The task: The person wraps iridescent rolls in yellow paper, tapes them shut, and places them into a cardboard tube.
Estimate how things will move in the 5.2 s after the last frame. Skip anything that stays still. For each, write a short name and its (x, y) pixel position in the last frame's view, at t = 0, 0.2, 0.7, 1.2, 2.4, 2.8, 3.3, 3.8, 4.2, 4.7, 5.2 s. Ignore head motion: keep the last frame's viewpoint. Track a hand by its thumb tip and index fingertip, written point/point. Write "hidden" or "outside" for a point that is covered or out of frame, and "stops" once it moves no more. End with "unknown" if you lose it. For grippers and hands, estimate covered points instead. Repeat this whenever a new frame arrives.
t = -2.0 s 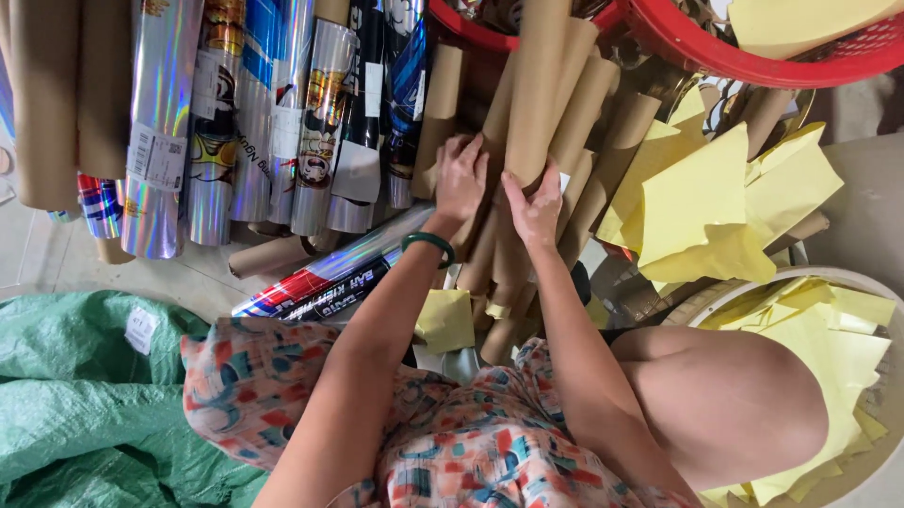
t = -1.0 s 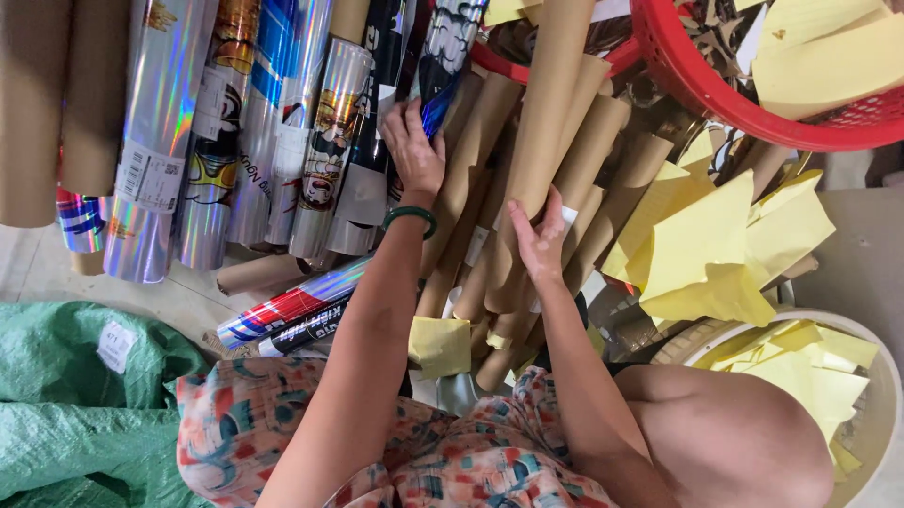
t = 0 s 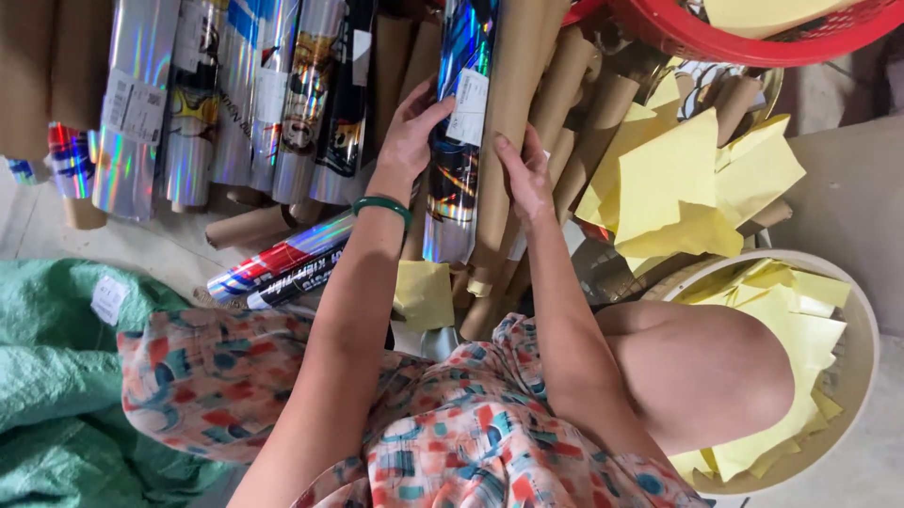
brown cardboard tube: (511, 106) (510, 98) (503, 106) (502, 97) (507, 104) (494, 101) (490, 88) (471, 93) (421, 105) (398, 116) (428, 104)
dark blue printed iridescent roll: (460, 113) (454, 120) (441, 134) (406, 185) stops
wide silver iridescent roll: (137, 92) (137, 92) (137, 92) (137, 92) (263, 104) (300, 102) (318, 91) (328, 115) (341, 171) stops
blue, black and silver iridescent roll: hidden hidden hidden hidden (107, 145) (107, 145) (107, 145) (107, 145) (165, 145) (176, 143) (272, 139)
iridescent roll with gold cartoon print: (307, 92) (307, 92) (307, 92) (312, 105) (321, 114) (332, 123) (352, 139) (317, 158) stops
left hand: (449, 102)/(446, 71) (476, 114)/(449, 71) (450, 123)/(431, 85) (349, 102)/(309, 74) (286, 91)/(239, 71) (320, 111)/(275, 69) (352, 110)/(303, 73) (364, 92)/(312, 73) (279, 102)/(239, 65) (273, 126)/(241, 96) (347, 116)/(303, 105)
right hand: (499, 138)/(508, 115) (496, 137)/(513, 115) (489, 151)/(517, 128) (488, 153)/(514, 132) (490, 151)/(515, 132) (485, 147)/(509, 126) (479, 140)/(497, 117) (467, 149)/(481, 125) (435, 158)/(434, 144) (415, 159)/(411, 146) (433, 154)/(431, 137)

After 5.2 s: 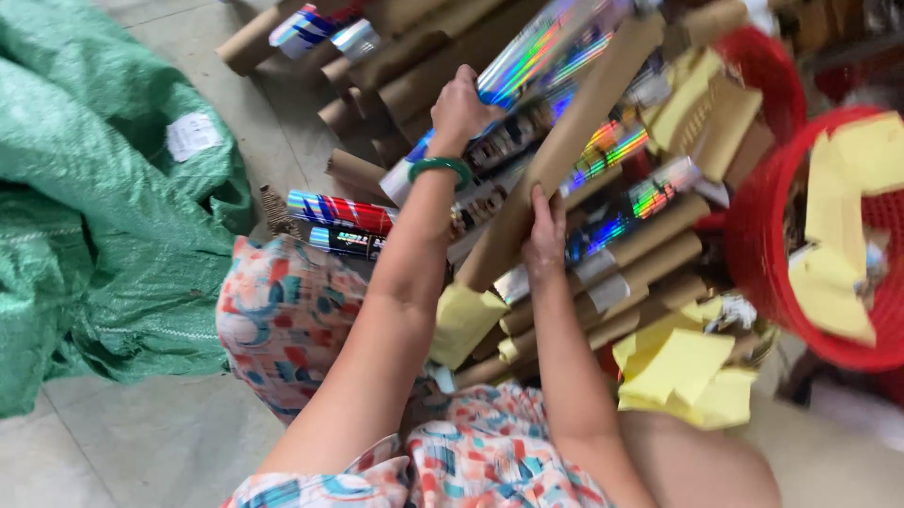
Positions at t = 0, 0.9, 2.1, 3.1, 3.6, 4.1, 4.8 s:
brown cardboard tube: (562, 152) (590, 201) (583, 201) (617, 183) (663, 187) (718, 231) (745, 244)
blue, black and silver iridescent roll: (494, 92) (567, 194) (571, 194) (620, 169) (709, 162) (732, 195) (767, 214)
left hand: (498, 112)/(472, 77) (554, 150)/(564, 159) (555, 149)/(555, 135) (550, 170)/(564, 126) (591, 165)/(609, 100) (613, 215)/(627, 141) (608, 230)/(626, 165)
right hand: (538, 188)/(541, 175) (585, 206)/(579, 191) (581, 202)/(590, 185) (575, 209)/(609, 186) (607, 195)/(671, 186) (648, 236)/(722, 233) (617, 247)/(677, 236)

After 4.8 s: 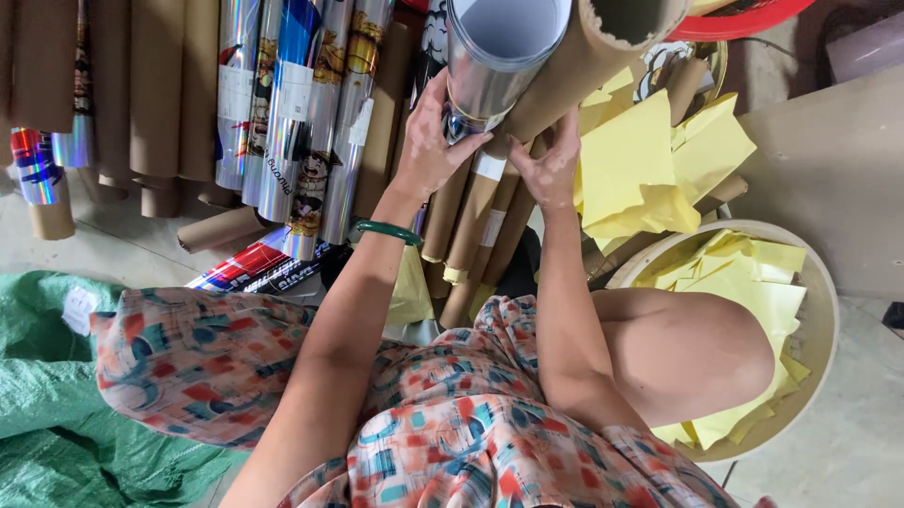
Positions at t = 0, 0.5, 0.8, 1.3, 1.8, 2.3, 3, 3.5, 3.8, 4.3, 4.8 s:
brown cardboard tube: (586, 56) (497, 100) (493, 104) (487, 100) (488, 99) (488, 124) stops
blue, black and silver iridescent roll: (494, 56) (436, 120) (434, 124) (433, 119) (425, 119) (426, 121) (422, 126) (441, 138) (450, 135) stops
yellow paper sheets: (643, 167) (643, 167) (643, 167) (643, 167) (643, 167) (643, 167) (643, 167) (643, 167) (643, 167) (683, 168) (667, 170)
left hand: (489, 134)/(449, 68) (430, 116)/(422, 97) (435, 133)/(417, 105) (440, 135)/(413, 103) (435, 132)/(408, 97) (436, 132)/(410, 95) (428, 126)/(407, 92) (448, 135)/(430, 101) (460, 137)/(433, 105) (463, 147)/(435, 108) (463, 143)/(441, 104)
right hand: (509, 141)/(551, 87) (482, 139)/(497, 116) (484, 140)/(503, 119) (476, 144)/(491, 125) (478, 144)/(495, 124) (478, 148)/(500, 124) (480, 142)/(484, 122) (539, 135)/(542, 120) (550, 153)/(568, 125) (538, 162)/(577, 142) (529, 165)/(569, 140)

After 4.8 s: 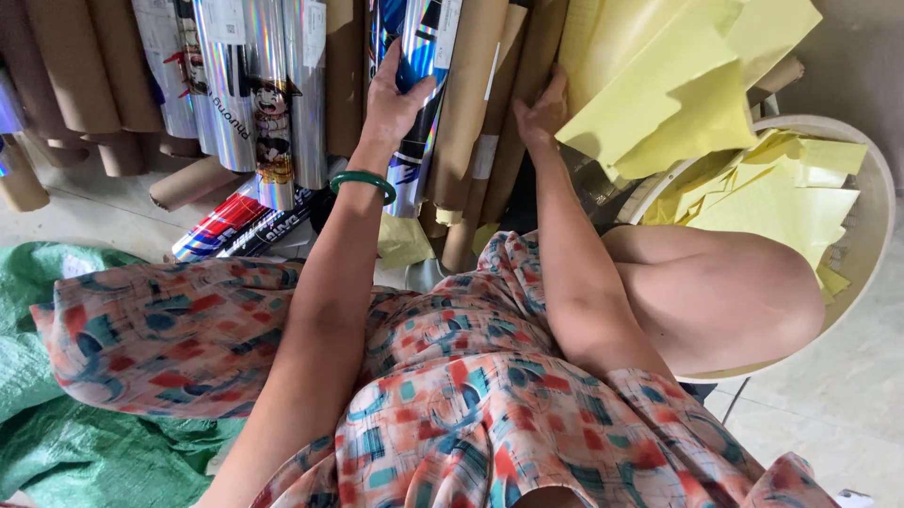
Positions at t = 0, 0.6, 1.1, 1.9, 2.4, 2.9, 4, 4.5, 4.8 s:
brown cardboard tube: (470, 63) (470, 63) (452, 73) (429, 94) (420, 89) (425, 70) (395, 65) (352, 50) (341, 46)
blue, black and silver iridescent roll: (421, 78) (410, 80) (389, 91) (354, 110) (342, 107) (348, 89) (288, 50) (299, 54) (299, 54)
silver and blue iridescent roll with name lettering: (226, 71) (226, 71) (226, 71) (226, 71) (226, 71) (226, 71) (226, 71) (255, 81) (297, 66)
white shipping label: (225, 20) (225, 20) (225, 20) (225, 20) (225, 20) (225, 20) (225, 20) (276, 17) (312, 19)
yellow paper sheets: (671, 82) (647, 73) stops
left hand: (433, 79)/(403, 36) (422, 79)/(393, 46) (416, 64)/(389, 32) (374, 61)/(384, 35) (383, 52)/(394, 43) (404, 58)/(387, 28) (386, 69)/(315, 20) (331, 68)/(265, 34) (329, 81)/(284, 49)
right hand: (516, 96)/(558, 61) (477, 68)/(517, 28) (454, 76)/(486, 25) (451, 99)/(449, 42) (449, 75)/(442, 21) (445, 58)/(454, 17) (431, 71)/(455, 39) (411, 84)/(422, 54) (404, 82)/(417, 52)

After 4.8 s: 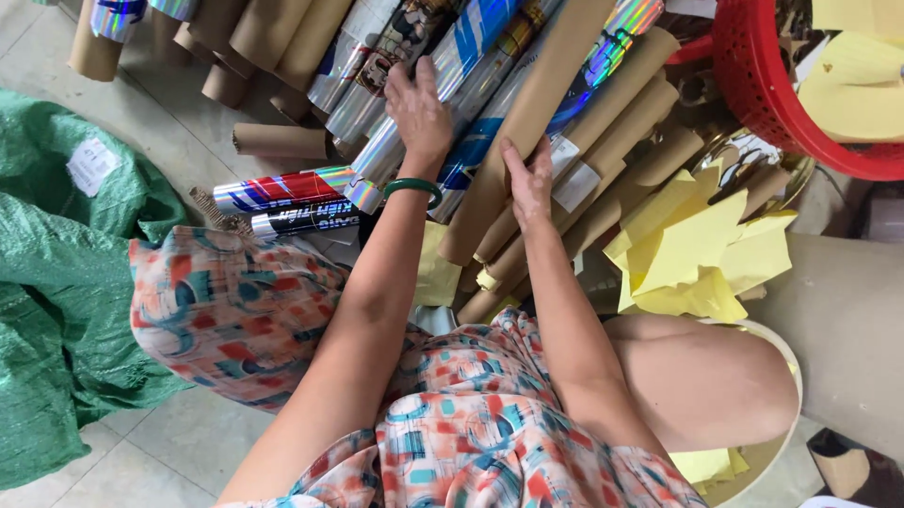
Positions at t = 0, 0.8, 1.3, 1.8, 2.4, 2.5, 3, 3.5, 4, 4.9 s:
brown cardboard tube: (530, 113) (562, 146) (572, 128) (581, 147) stops
silver and blue iridescent roll with name lettering: (438, 82) (509, 138) (509, 129) (520, 134) (535, 150) (540, 147) (527, 114) (432, 79) (457, 96) (457, 96)
white shipping label: (464, 50) (537, 99) (531, 99) (542, 110) (548, 139) (553, 137) (584, 132) (555, 120) (554, 91) (582, 145)
left hand: (440, 101)/(423, 56) (515, 118)/(515, 94) (505, 130)/(506, 106) (511, 137)/(519, 109) (510, 157)/(515, 127) (513, 153)/(524, 131) (520, 151)/(514, 80) (500, 100)/(486, 58) (549, 99)/(536, 64) (573, 143)/(574, 134)
right hand: (507, 141)/(526, 123) (559, 127)/(583, 108) (544, 132)/(590, 113) (559, 127)/(576, 108) (603, 122)/(611, 124) (603, 123)/(610, 118) (594, 126)/(600, 124) (578, 130)/(577, 123) (584, 137)/(575, 136) (581, 139)/(581, 144)

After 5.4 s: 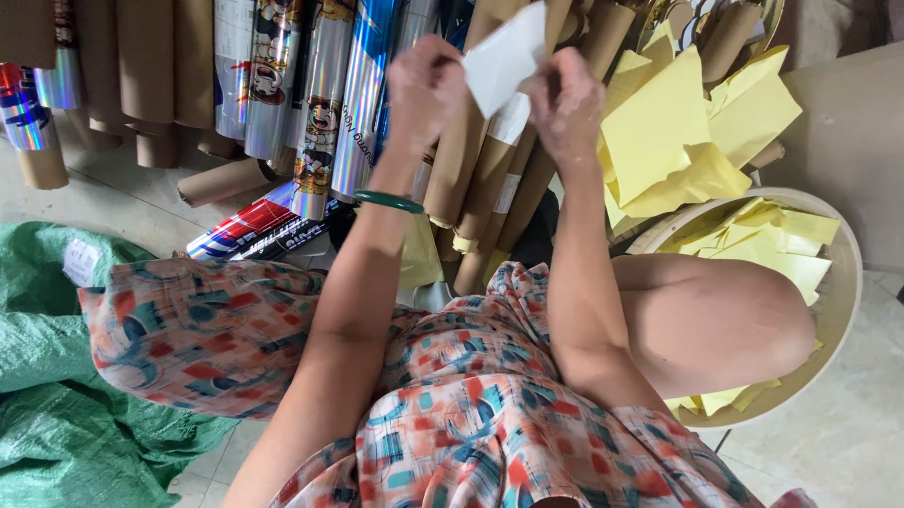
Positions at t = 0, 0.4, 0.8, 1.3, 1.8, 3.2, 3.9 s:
brown cardboard tube: (473, 92) (473, 92) (473, 92) (473, 92) (512, 101) (511, 144) (511, 144)
silver and blue iridescent roll with name lettering: (364, 82) (364, 82) (364, 82) (364, 82) (364, 82) (486, 119) (527, 140)
white shipping label: (503, 59) (402, 42) (487, 64) (502, 99) (514, 98) (541, 140) (541, 140)
left hand: (452, 66)/(460, 64) (397, 45)/(408, 42) (518, 111)/(519, 101) (488, 131)/(489, 80) (497, 133)/(493, 95) (477, 121)/(477, 80) (492, 198)/(511, 153)
right hand: (541, 74)/(548, 75) (610, 86)/(617, 74) (536, 75)/(522, 69) (521, 92)/(520, 87) (510, 87)/(521, 62) (524, 92)/(531, 83) outside

